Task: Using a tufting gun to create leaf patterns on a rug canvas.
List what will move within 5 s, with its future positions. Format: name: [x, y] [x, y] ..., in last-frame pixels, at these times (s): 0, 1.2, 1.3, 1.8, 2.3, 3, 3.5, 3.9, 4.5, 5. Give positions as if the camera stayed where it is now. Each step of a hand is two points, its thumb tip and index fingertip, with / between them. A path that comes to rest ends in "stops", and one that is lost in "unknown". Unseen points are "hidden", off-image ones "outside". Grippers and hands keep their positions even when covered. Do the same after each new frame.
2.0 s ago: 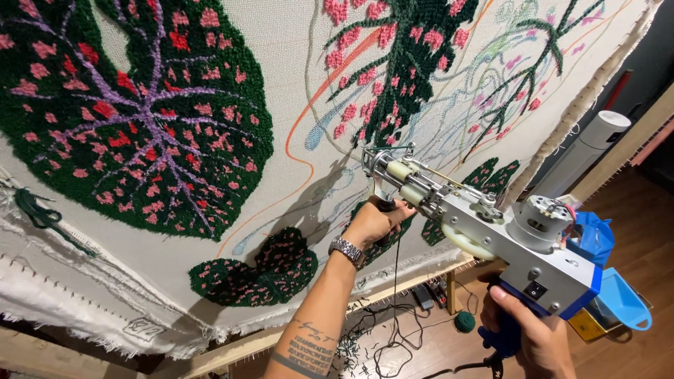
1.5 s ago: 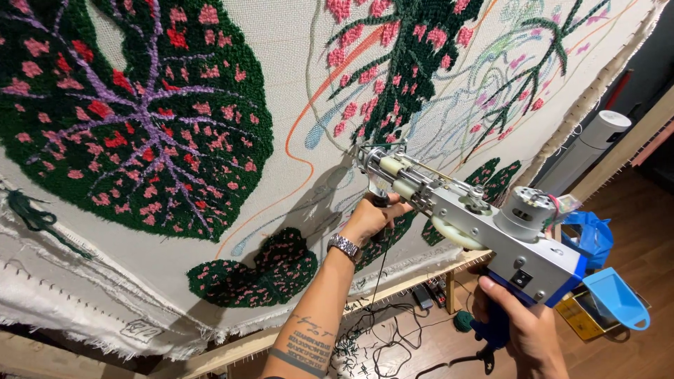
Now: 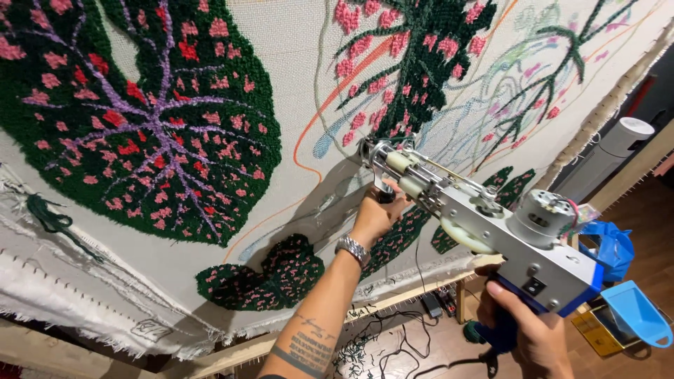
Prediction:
silver and blue tufting gun: [501, 234] [507, 244] [504, 243] [538, 258] [542, 259] [548, 260] [543, 262] [525, 258] [515, 250] [465, 231]
left hand: [404, 196]/[399, 193] [419, 219]/[416, 220] [418, 218]/[415, 220] [376, 180]/[387, 183] [381, 180]/[373, 178] [367, 175]/[363, 173] [368, 167]/[367, 166] [400, 219]/[395, 203] [426, 232]/[414, 218] [399, 204]/[393, 212]
right hand: [495, 288]/[494, 282] [501, 299]/[495, 298] [498, 297]/[499, 301] [538, 317]/[523, 301] [541, 318]/[525, 302] [547, 322]/[533, 308] [543, 324]/[538, 315] [522, 315]/[521, 311] [512, 305]/[512, 309] [463, 289]/[468, 281]

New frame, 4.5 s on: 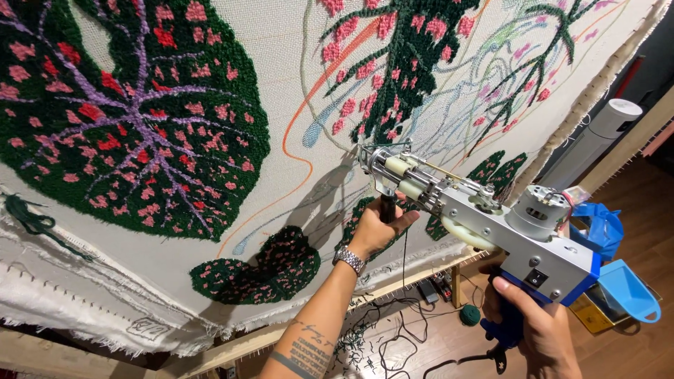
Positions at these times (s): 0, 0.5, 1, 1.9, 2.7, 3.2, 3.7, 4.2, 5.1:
silver and blue tufting gun: [501, 230] [453, 213] [438, 210] [507, 226] [515, 227] [504, 221] [474, 205] [457, 199] [529, 223]
left hand: [415, 216]/[404, 203] [390, 190]/[384, 198] [381, 182]/[376, 193] [409, 195]/[398, 201] [415, 198]/[415, 197] [410, 200]/[408, 205] [402, 179]/[399, 190] [393, 170]/[393, 176] [420, 188]/[421, 190]
right hand: [499, 281]/[499, 286] [452, 269]/[457, 261] [439, 262]/[440, 253] [502, 283]/[493, 269] [512, 284]/[504, 271] [501, 277]/[499, 277] [471, 262]/[471, 252] [456, 254]/[456, 247] [527, 280]/[509, 264]

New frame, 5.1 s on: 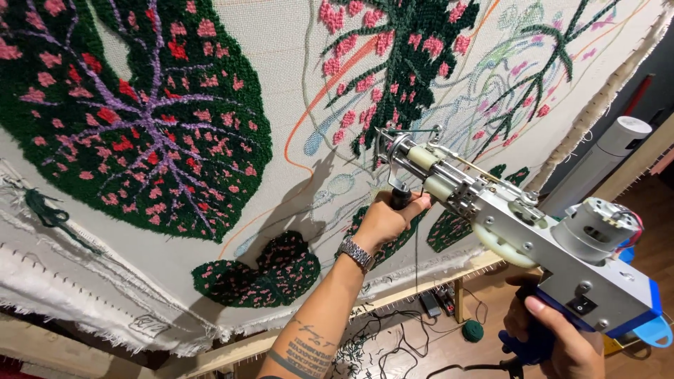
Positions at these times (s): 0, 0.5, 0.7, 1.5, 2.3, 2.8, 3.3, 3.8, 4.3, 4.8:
silver and blue tufting gun: [537, 242] [540, 249] [529, 247] [509, 242] [448, 220] [466, 217] [525, 244] [522, 246] [510, 239] [470, 217]
left hand: [427, 203]/[427, 204] [352, 158]/[363, 157] [378, 198]/[388, 192] [414, 217]/[406, 204] [388, 189]/[383, 197] [396, 184]/[391, 187] [420, 202]/[422, 211] [425, 217]/[420, 216] [421, 218]/[416, 215] [403, 191]/[396, 197]
right hand: [534, 301]/[516, 283] [538, 310]/[520, 292] [525, 309]/[512, 292] [508, 298]/[507, 295] [447, 274]/[448, 270] [461, 272]/[464, 262] [523, 305]/[513, 289] [520, 302]/[517, 292] [511, 297]/[508, 292] [466, 272]/[472, 269]

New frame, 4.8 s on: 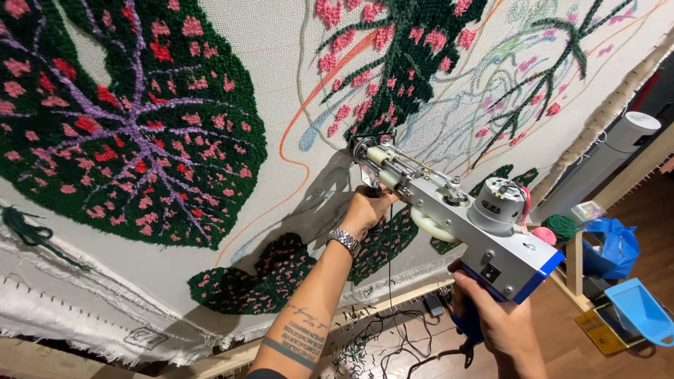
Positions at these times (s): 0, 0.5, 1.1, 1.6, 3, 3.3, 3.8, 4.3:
silver and blue tufting gun: [467, 221] [468, 219] [524, 251] [507, 250] [462, 219] [493, 229] [539, 252] [515, 255]
left hand: [399, 194]/[392, 200] [400, 185]/[396, 190] [419, 209]/[416, 218] [418, 226]/[413, 220] [397, 182]/[391, 192] [408, 198]/[400, 205] [429, 209]/[432, 216] [421, 226]/[422, 232]
right hand: [461, 278]/[467, 275] [461, 273]/[465, 271] [522, 315]/[508, 297] [505, 312]/[504, 313] [456, 273]/[457, 266] [489, 284]/[489, 275] [535, 312]/[523, 294] [517, 315]/[512, 305]

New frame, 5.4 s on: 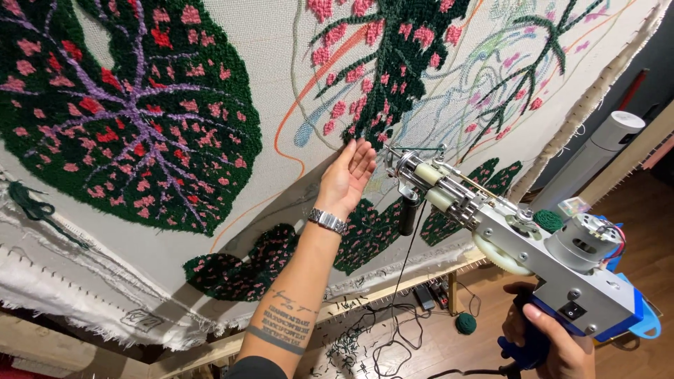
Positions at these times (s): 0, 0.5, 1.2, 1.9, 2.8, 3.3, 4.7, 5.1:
silver and blue tufting gun: [530, 248] [527, 248] [519, 244] [512, 241] [511, 236] [506, 231] [454, 200] [461, 195]
left hand: [351, 143]/[363, 143] [373, 173]/[363, 178] [375, 184]/[376, 184] [417, 213]/[407, 211] [419, 212]/[414, 214] [421, 209]/[412, 210] [394, 169]/[391, 169] [398, 160]/[394, 169]
right hand: [529, 305]/[511, 289] [525, 306]/[509, 289] [517, 305]/[505, 290] [512, 299]/[506, 293] [509, 290]/[508, 288] [502, 285]/[504, 283] [444, 251]/[447, 251] [450, 244]/[453, 242]

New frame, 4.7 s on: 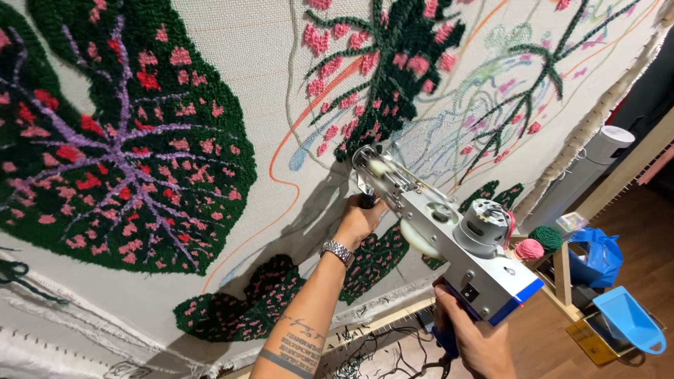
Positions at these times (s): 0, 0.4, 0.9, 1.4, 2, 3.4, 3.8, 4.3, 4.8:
silver and blue tufting gun: [450, 237] [457, 233] [506, 252] [535, 268] [548, 279] [509, 278] [509, 276] [464, 259] [440, 248]
left hand: [387, 202]/[384, 202] [390, 195]/[387, 203] [416, 218]/[411, 216] [429, 226]/[429, 214] [442, 240]/[441, 243] [417, 257]/[418, 258] [417, 254]/[414, 257] [395, 229]/[395, 233] [383, 214]/[381, 217]
right hand: [442, 296]/[445, 295] [448, 289]/[451, 286] [499, 318]/[498, 310] [534, 340]/[524, 329] [548, 347]/[525, 326] [513, 341]/[503, 331] [512, 339]/[511, 336] [465, 321]/[471, 306] [436, 306]/[436, 301]

